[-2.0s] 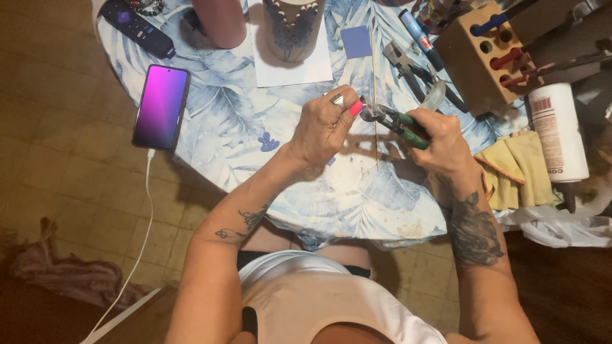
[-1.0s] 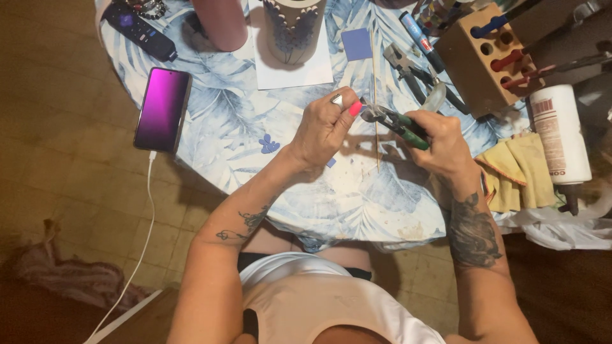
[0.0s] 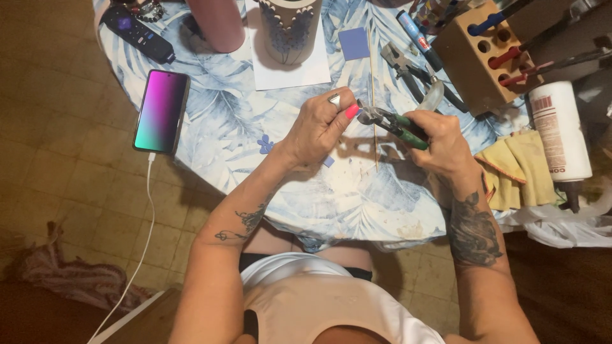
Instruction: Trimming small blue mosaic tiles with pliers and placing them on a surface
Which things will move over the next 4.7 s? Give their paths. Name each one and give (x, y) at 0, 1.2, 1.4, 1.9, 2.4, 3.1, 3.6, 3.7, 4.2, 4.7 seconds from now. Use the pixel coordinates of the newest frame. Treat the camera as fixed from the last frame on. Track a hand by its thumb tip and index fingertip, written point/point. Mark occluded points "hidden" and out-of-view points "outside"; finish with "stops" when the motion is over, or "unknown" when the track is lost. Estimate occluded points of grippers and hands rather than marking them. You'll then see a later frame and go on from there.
green-handled tile nippers: (391, 122) (389, 121) (390, 121) (391, 121) (408, 159) (395, 177) (393, 182) stops
petal-shaped blue tile piece: (360, 108) (356, 102) (356, 103) (357, 104) (355, 106) (348, 149) (331, 179) (327, 182) (308, 183) (284, 156)
left hand: (354, 107)/(348, 122) (350, 104)/(347, 122) (350, 105)/(347, 121) (350, 105)/(348, 121) (349, 106)/(349, 122) (341, 152)/(350, 166) (326, 186)/(344, 190) (321, 188)/(339, 192) (302, 202)/(307, 194) (301, 212)/(305, 202)
right hand: (401, 137)/(399, 125) (395, 137)/(396, 121) (395, 136)/(397, 120) (400, 138)/(402, 125) (409, 188)/(429, 150) (387, 202)/(420, 165) (364, 206)/(376, 183) (338, 204)/(344, 183) (314, 184)/(311, 180) (287, 155)/(286, 152)

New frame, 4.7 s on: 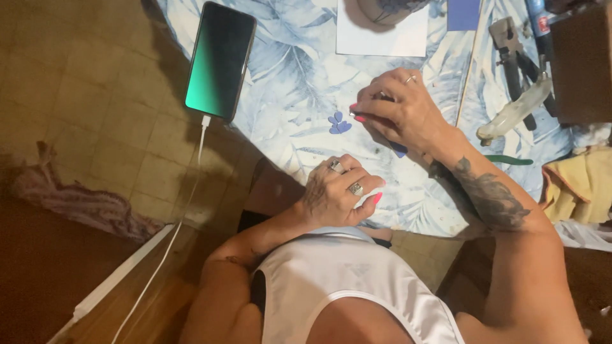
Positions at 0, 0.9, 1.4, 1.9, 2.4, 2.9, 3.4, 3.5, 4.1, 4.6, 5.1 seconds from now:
green-handled tile nippers: (464, 168) (464, 168) (464, 168) (464, 168) (464, 168) (464, 168) (464, 168) (464, 168) (473, 167) (550, 162) (562, 176)
left hand: (378, 193)/(381, 181) (372, 189)/(373, 181) (373, 190)/(373, 182) (373, 191)/(373, 182) (372, 190)/(372, 184) (371, 190)/(372, 185) (369, 192)/(370, 185) (370, 192)/(370, 186) (385, 204)/(392, 195) (387, 204)/(398, 194) (406, 143)/(421, 132)
right hand: (358, 115)/(358, 110) (354, 118)/(349, 107) (354, 118)/(348, 109) (353, 119)/(347, 110) (354, 122)/(347, 111) (354, 122)/(346, 113) (354, 122)/(346, 112) (355, 127)/(347, 112) (450, 184)/(477, 178) (562, 184)/(557, 187) (569, 203)/(552, 199)

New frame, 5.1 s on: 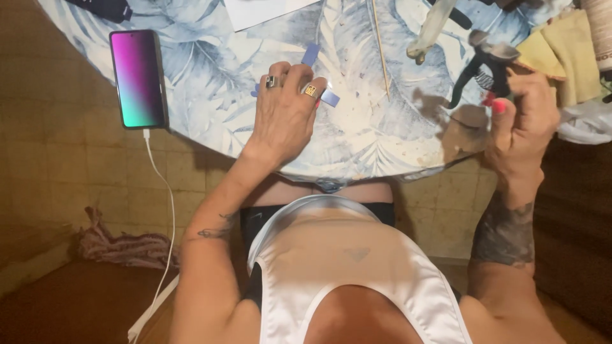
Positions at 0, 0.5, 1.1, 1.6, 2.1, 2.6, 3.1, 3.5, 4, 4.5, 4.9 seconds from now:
green-handled tile nippers: (490, 69) (489, 45) (395, 86) (398, 89) (395, 93) (395, 95) (396, 95) (396, 94) (396, 94) (401, 90) (402, 93)
rectangular blue tile strip: (327, 97) (327, 98) (336, 93) (334, 93) (337, 95) (336, 97) (339, 97) (339, 96) (338, 96) (344, 85) (344, 86)
left hand: (315, 98)/(322, 83) (319, 98)/(329, 89) (342, 99)/(348, 91) (341, 97)/(344, 90) (343, 101)/(345, 93) (344, 102)/(344, 96) (341, 101)/(345, 90) (344, 101)/(348, 88) (343, 101)/(346, 91) (323, 68)/(356, 63) (328, 73)/(357, 66)
right hand: (499, 93)/(494, 98) (463, 94)/(475, 79) (433, 104)/(423, 76) (436, 101)/(427, 75) (430, 103)/(424, 77) (428, 102)/(429, 79) (423, 105)/(430, 86) (432, 102)/(428, 80) (430, 101)/(429, 85) (431, 101)/(438, 92) (434, 106)/(439, 95)

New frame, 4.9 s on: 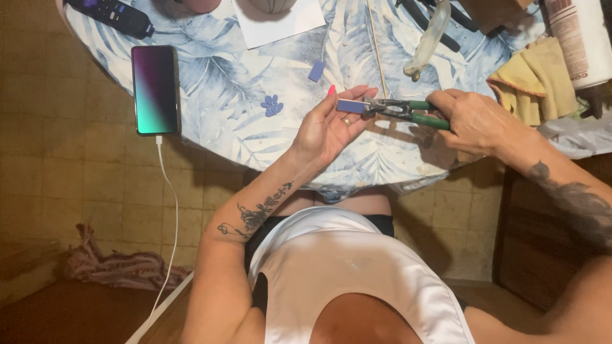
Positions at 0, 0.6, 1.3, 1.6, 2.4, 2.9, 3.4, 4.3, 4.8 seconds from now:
green-handled tile nippers: (404, 111) (405, 113) (403, 98) (402, 93) (490, 97) (491, 89) (430, 49) (435, 34) (415, 31)
rectangular blue tile strip: (351, 106) (351, 110) (361, 113) (340, 103) (307, 66) (307, 66) (307, 66) (307, 66) hidden
small blue tile offcut: hidden hidden (378, 114) (380, 121) (419, 127) (418, 120) (389, 71) (387, 67) (345, 46)
left hand: (337, 94)/(363, 88) (340, 99)/(364, 92) (351, 98)/(375, 93) (349, 104)/(366, 93) (365, 135)/(355, 82) (385, 80)/(378, 33) (389, 70)/(387, 87) (373, 68)/(377, 86) (339, 45)/(345, 63)
right hand: (435, 123)/(439, 114) (431, 125)/(442, 116) (377, 123)/(393, 102) (376, 125)/(389, 104) (419, 137)/(436, 114) (418, 129)/(434, 107) (384, 76)/(393, 55) (389, 77)/(392, 52) (439, 62)/(424, 30)

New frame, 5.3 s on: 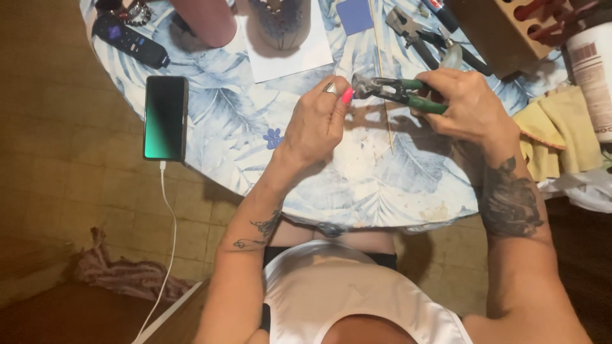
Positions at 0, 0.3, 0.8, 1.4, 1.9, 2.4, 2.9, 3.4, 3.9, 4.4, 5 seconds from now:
left hand: (347, 95)/(349, 98) (347, 93)/(348, 105) (345, 90)/(341, 104) (348, 95)/(348, 102) (347, 97)/(348, 101) (346, 94)/(342, 110) (349, 98)/(351, 100) (350, 96)/(350, 101) (350, 92)/(350, 99) (347, 91)/(344, 105) (346, 89)/(342, 109)
right hand: (420, 108)/(417, 85) (423, 109)/(421, 81) (428, 100)/(424, 83) (427, 102)/(421, 85) (424, 107)/(421, 89) (422, 107)/(421, 92) (425, 107)/(423, 89) (426, 106)/(426, 91) (427, 103)/(423, 89) (424, 110)/(418, 89) (416, 109)/(414, 89)

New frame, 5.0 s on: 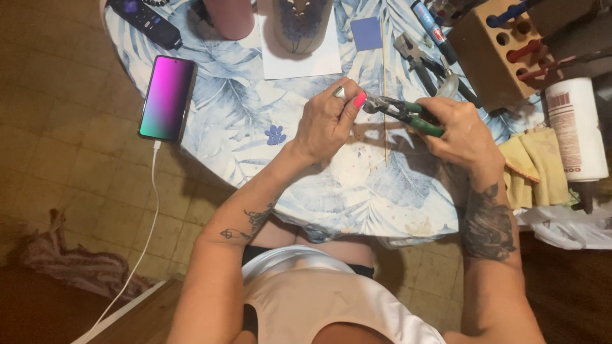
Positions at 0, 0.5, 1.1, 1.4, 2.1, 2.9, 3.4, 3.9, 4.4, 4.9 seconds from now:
small blue tile offcut: (365, 100) (363, 98) (364, 97) (364, 98) (367, 102) (362, 101) (362, 102) (361, 102) (365, 110) (364, 113)
right hand: (416, 128)/(415, 109) (412, 124)/(414, 112) (410, 126)/(412, 107) (411, 127)/(413, 110) (429, 131)/(421, 109) (415, 129)/(415, 109) (416, 133)/(416, 112) (418, 127)/(419, 114) (430, 134)/(421, 106) (430, 134)/(420, 113)

